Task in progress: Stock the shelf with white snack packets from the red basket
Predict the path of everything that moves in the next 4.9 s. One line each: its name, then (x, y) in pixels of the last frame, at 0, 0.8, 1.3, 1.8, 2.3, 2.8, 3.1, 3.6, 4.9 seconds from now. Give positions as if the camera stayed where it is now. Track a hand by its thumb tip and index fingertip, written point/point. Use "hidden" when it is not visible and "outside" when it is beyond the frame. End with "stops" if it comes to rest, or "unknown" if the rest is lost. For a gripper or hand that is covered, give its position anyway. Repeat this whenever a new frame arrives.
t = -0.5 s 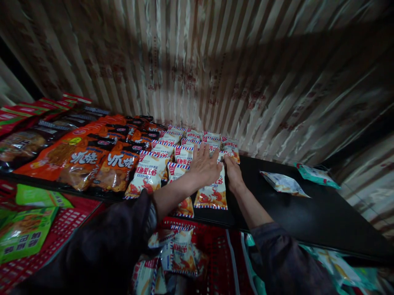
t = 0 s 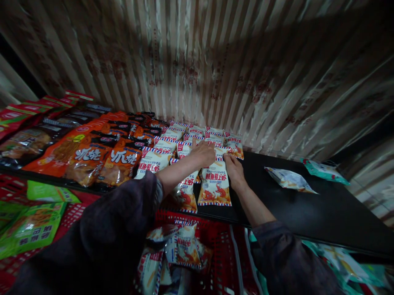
left hand: (212, 153)/(213, 152) (215, 154)/(213, 153) (211, 159)/(205, 159) (214, 162)/(211, 155) (220, 181)/(218, 157) (221, 174)/(221, 158) (220, 175)/(221, 158) (221, 176)/(221, 159) (178, 208)/(184, 186)
right hand: (225, 154)/(222, 157) (226, 155)/(224, 158) (226, 161)/(225, 168) (228, 157)/(225, 161) (231, 149)/(228, 149) (218, 134)/(215, 135) (218, 133)/(214, 139) (218, 135)/(214, 142) (201, 217)/(201, 198)

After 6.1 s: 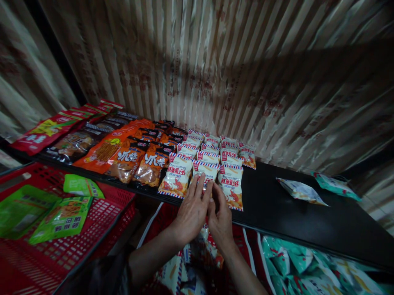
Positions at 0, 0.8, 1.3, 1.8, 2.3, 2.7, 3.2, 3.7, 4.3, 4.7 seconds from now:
left hand: (201, 201)/(211, 183) (198, 200)/(214, 182) (210, 202)/(217, 184) (206, 198)/(218, 182) (205, 195)/(215, 183) (211, 200)/(219, 187) (210, 195)/(219, 185) (210, 192)/(218, 180) (211, 191)/(219, 181) (214, 195)/(218, 176)
right hand: (212, 198)/(213, 184) (229, 219)/(226, 202) (228, 207)/(225, 192) (224, 205)/(221, 195) (226, 206)/(223, 195) (223, 207)/(219, 194) (223, 207)/(221, 197) (224, 207)/(221, 197) stops

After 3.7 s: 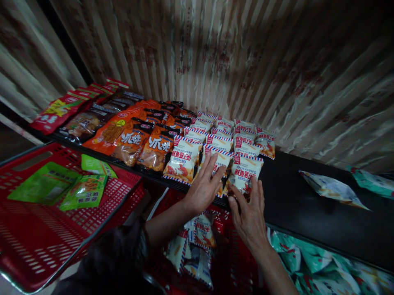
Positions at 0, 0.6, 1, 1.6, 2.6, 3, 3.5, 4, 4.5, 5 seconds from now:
white snack packet with striped edges: (216, 166) (216, 167) (217, 166) (216, 165) (202, 172) stops
left hand: (218, 181)/(227, 169) (218, 180)/(228, 170) (222, 184)/(228, 165) (221, 186)/(224, 165) (169, 151)/(175, 145) (172, 154)/(179, 148) (177, 160)/(181, 146) (177, 160)/(181, 145) (177, 160)/(181, 145) (173, 155)/(181, 145)
right hand: (231, 198)/(230, 187) (234, 200)/(231, 189) (234, 201)/(230, 190) (236, 201)/(238, 184) (188, 194)/(195, 171) (175, 163)/(187, 153) (180, 152)/(190, 146) (180, 152)/(191, 146) (180, 153)/(192, 147) (175, 153)/(190, 147)

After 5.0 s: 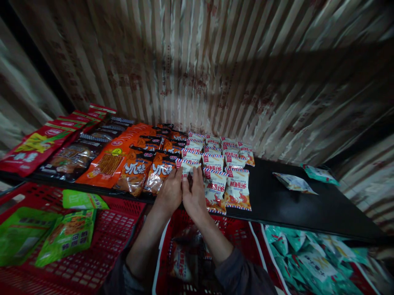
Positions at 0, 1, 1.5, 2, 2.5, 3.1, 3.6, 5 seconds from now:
white snack packet with striped edges: (215, 191) (214, 184) (213, 182) (212, 183) (211, 183) (211, 184) (210, 189) (210, 189)
left hand: (181, 178)/(184, 167) (212, 202)/(214, 189) (212, 201)/(212, 185) (211, 201)/(214, 185) (211, 200)/(213, 184) (211, 199)/(213, 183) (237, 216)/(239, 196) (241, 227)/(244, 207)
right hand: (184, 177)/(193, 167) (218, 196)/(219, 185) (217, 185)/(223, 175) (216, 184)/(220, 175) (216, 179)/(222, 170) (217, 181)/(221, 172) (244, 196)/(246, 184) (246, 200)/(246, 191)

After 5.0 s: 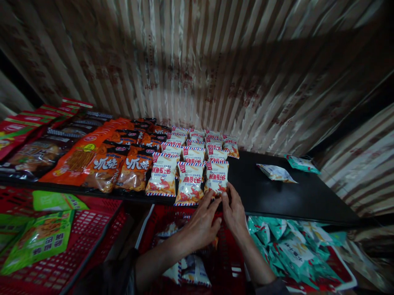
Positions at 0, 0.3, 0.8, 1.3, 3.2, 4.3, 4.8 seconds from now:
white snack packet with striped edges: (216, 179) (216, 178) (216, 178) (217, 178) (233, 178) stops
white snack packet with striped edges: hidden hidden hidden hidden (193, 237) (195, 248) (212, 215)
left hand: (218, 220)/(223, 199) (218, 218)/(222, 201) (217, 218)/(221, 204) (217, 218)/(221, 204) (183, 239)/(188, 224) (183, 233)/(194, 240) (206, 207)/(210, 199)
right hand: (225, 193)/(227, 184) (226, 189)/(229, 178) (216, 173)/(223, 164) (216, 169)/(230, 159) (202, 245)/(196, 234) (207, 234)/(196, 247) (221, 208)/(215, 205)

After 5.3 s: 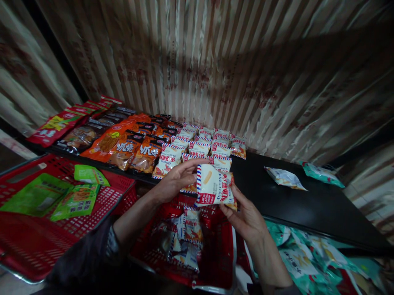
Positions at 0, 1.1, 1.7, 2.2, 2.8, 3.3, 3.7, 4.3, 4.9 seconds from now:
white snack packet with striped edges: (215, 185) (220, 183) (208, 196) (210, 208) (216, 210) (225, 203) (226, 193) (212, 170) (205, 175)
left hand: (201, 178)/(209, 163) (201, 175)/(210, 165) (213, 178)/(213, 179) (216, 184)/(214, 189) (214, 181)/(212, 191) (225, 201)/(219, 207) (219, 195)/(216, 201) (211, 177)/(210, 173) (206, 174)/(204, 170)
right hand: (228, 186)/(228, 183) (232, 192)/(234, 187) (236, 185)/(229, 182) (226, 188)/(224, 184) (234, 183)/(234, 184) (244, 180)/(243, 184) (251, 178)/(243, 180) (221, 188)/(223, 180) (215, 192)/(216, 180)

